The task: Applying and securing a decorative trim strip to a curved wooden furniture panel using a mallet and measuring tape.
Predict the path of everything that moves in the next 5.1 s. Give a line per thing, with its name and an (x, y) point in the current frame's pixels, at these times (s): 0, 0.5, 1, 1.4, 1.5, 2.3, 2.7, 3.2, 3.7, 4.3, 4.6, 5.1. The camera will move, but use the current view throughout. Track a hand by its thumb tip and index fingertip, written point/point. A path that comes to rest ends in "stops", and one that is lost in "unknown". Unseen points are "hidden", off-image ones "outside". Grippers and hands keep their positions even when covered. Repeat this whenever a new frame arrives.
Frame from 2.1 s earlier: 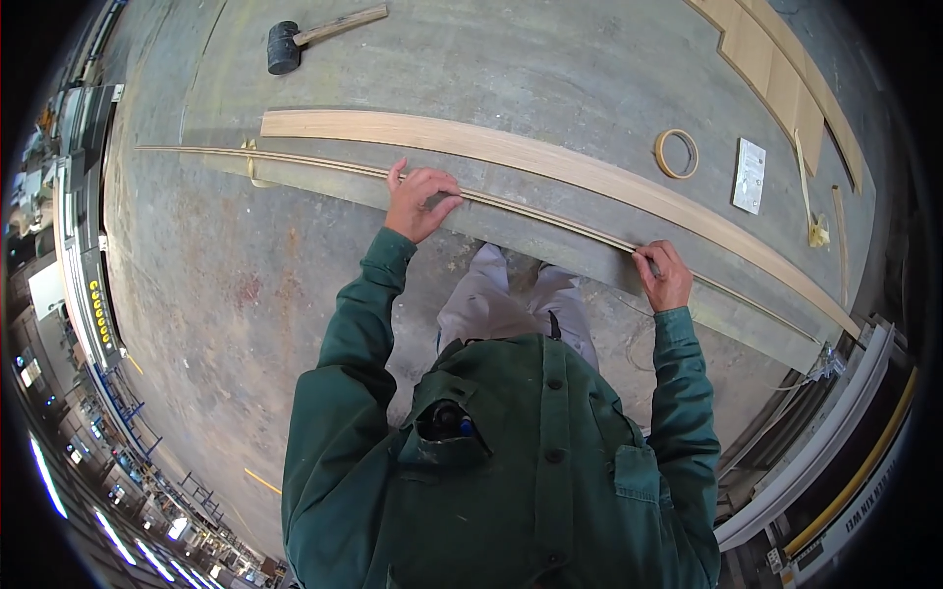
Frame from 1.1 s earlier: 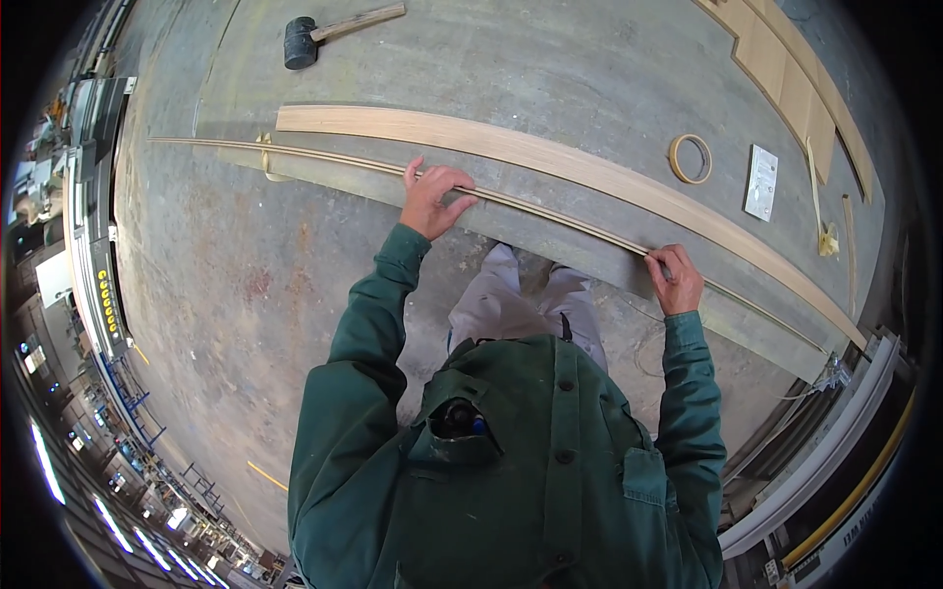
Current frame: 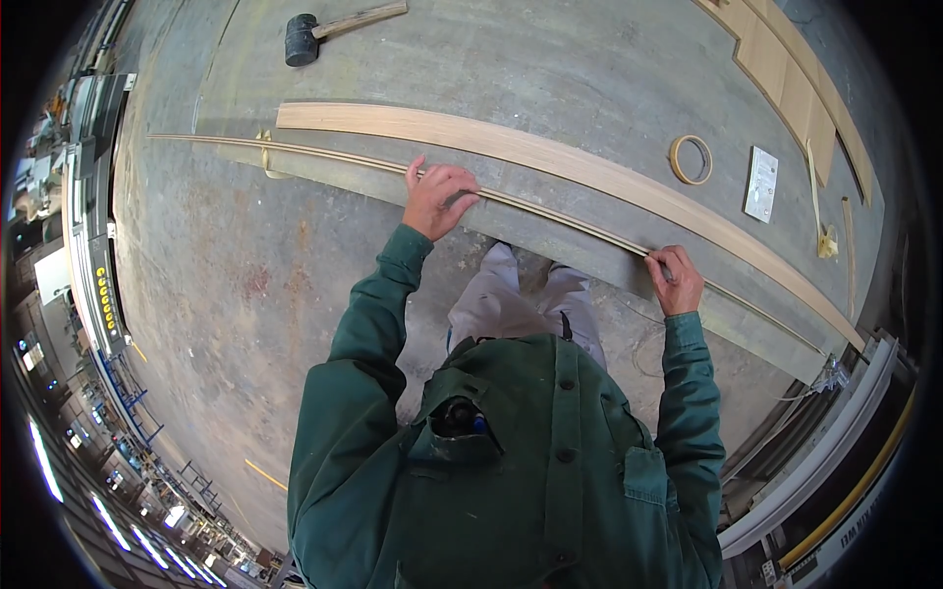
bundle of long thin wooden trim strips: (505, 199) (507, 200) (510, 199) (518, 204) (520, 204) (525, 206) (524, 205) (521, 204) stops
left hand: (476, 199)/(476, 193) (474, 201)/(486, 196) (476, 215)/(510, 204) (478, 215)/(511, 205) (479, 214)/(510, 205) (524, 217)/(538, 211) (541, 222)/(553, 218) (587, 241)/(593, 237) (600, 243)/(604, 238) (590, 242)/(608, 239) (590, 243)/(607, 237) (602, 248)/(622, 245)

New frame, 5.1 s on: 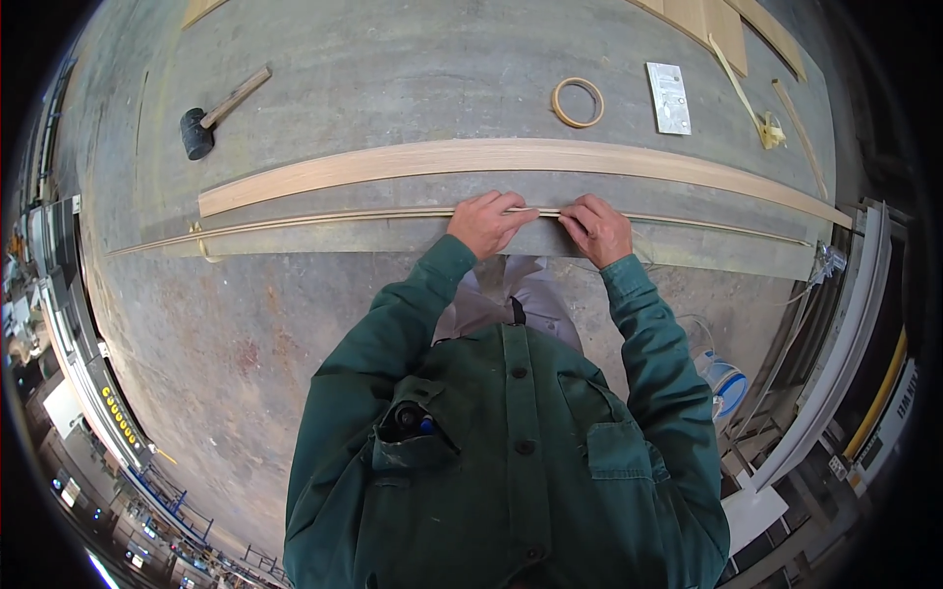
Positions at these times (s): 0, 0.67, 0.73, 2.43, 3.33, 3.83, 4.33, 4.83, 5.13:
left hand: (519, 224)/(536, 214) (511, 226)/(532, 216) (511, 226)/(532, 216) (548, 221)/(554, 216) (548, 221)/(555, 215) (586, 222)/(585, 215) (585, 220)/(583, 217) (582, 222)/(583, 219) (580, 226)/(582, 221)
right hand: (567, 218)/(573, 213) (619, 224)/(625, 224) stops

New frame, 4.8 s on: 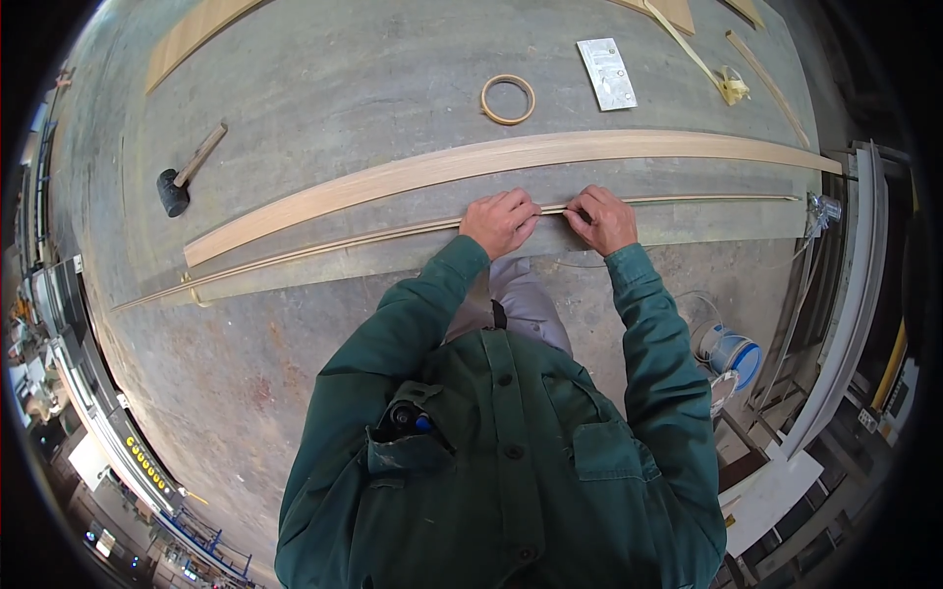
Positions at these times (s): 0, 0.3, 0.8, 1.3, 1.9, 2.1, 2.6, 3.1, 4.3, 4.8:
bundle of long thin wooden trim strips: (376, 236) (377, 237) (376, 233) (366, 236) (347, 230) (346, 238) (346, 231) (362, 230) (404, 230) (399, 231)
left hand: (534, 218)/(534, 214) (534, 222)/(534, 217) (529, 213)/(528, 204) (540, 214)/(538, 203) (460, 221)/(461, 204) (444, 229)/(442, 197) (524, 227)/(538, 192) (516, 228)/(529, 195) (564, 210)/(563, 205) (565, 208)/(564, 203)
right hand: (569, 212)/(579, 210) (569, 214)/(578, 211) (565, 207)/(574, 202) (570, 207)/(577, 206) (563, 202)/(570, 200) (570, 203)/(576, 201) (570, 199)/(576, 197) (677, 200)/(677, 196) (670, 199)/(672, 194) (669, 197)/(672, 194)

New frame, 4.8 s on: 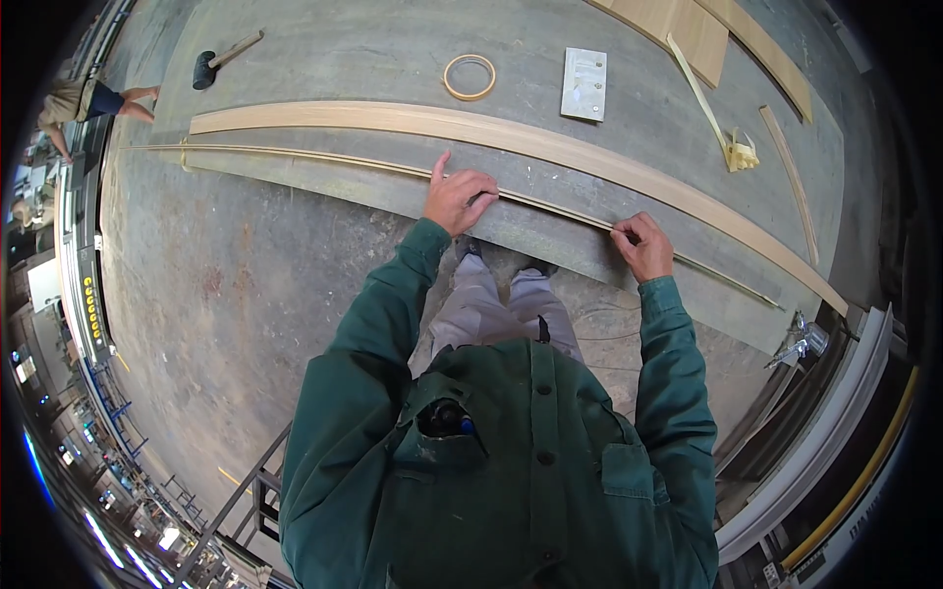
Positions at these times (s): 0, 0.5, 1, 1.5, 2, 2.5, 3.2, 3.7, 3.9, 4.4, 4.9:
left hand: (494, 198)/(494, 193) (494, 197)/(493, 193) (499, 203)/(506, 197) (539, 213)/(545, 206) (542, 210)/(544, 207) (546, 212)/(545, 207) (499, 221)/(532, 194) (443, 192)/(459, 175) (468, 188)/(474, 181) (476, 171)/(478, 164) (483, 167)/(481, 162)
right hand: (615, 233)/(620, 231) (616, 232)/(621, 231) (615, 232)/(620, 230) (615, 232)/(620, 230) (616, 232)/(621, 231) (616, 232)/(621, 232) (617, 231)/(622, 230) (619, 233)/(625, 234) (620, 232)/(627, 232) (628, 217)/(633, 214) (629, 212)/(633, 211)

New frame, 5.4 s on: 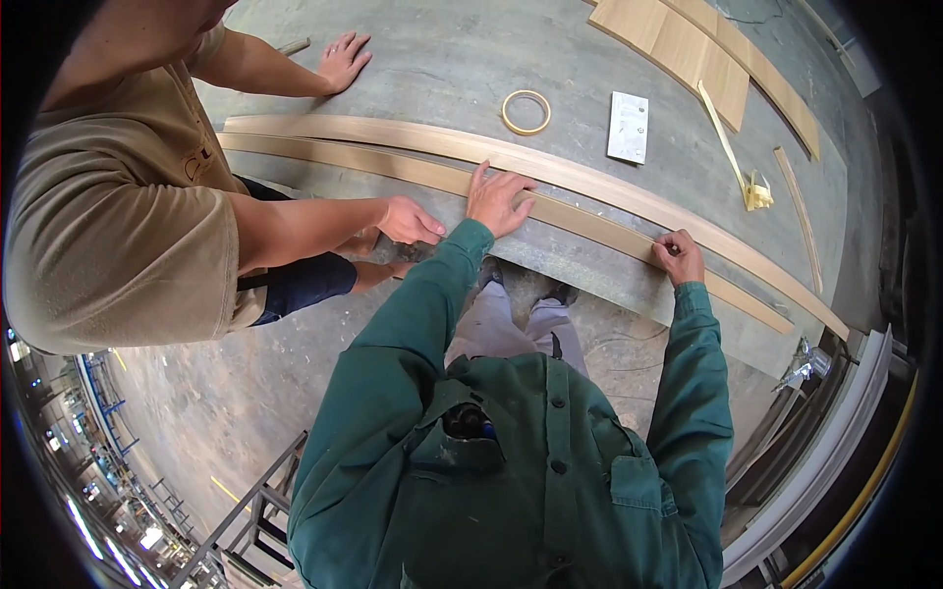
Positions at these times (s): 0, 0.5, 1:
bundle of long thin wooden trim strips: (390, 165) (398, 168) (418, 172)
left hand: (532, 201)/(531, 193) (530, 199)/(528, 193) (583, 230)/(587, 216)
right hand: (657, 246)/(661, 244) (657, 245)/(661, 244) (682, 261)/(685, 258)

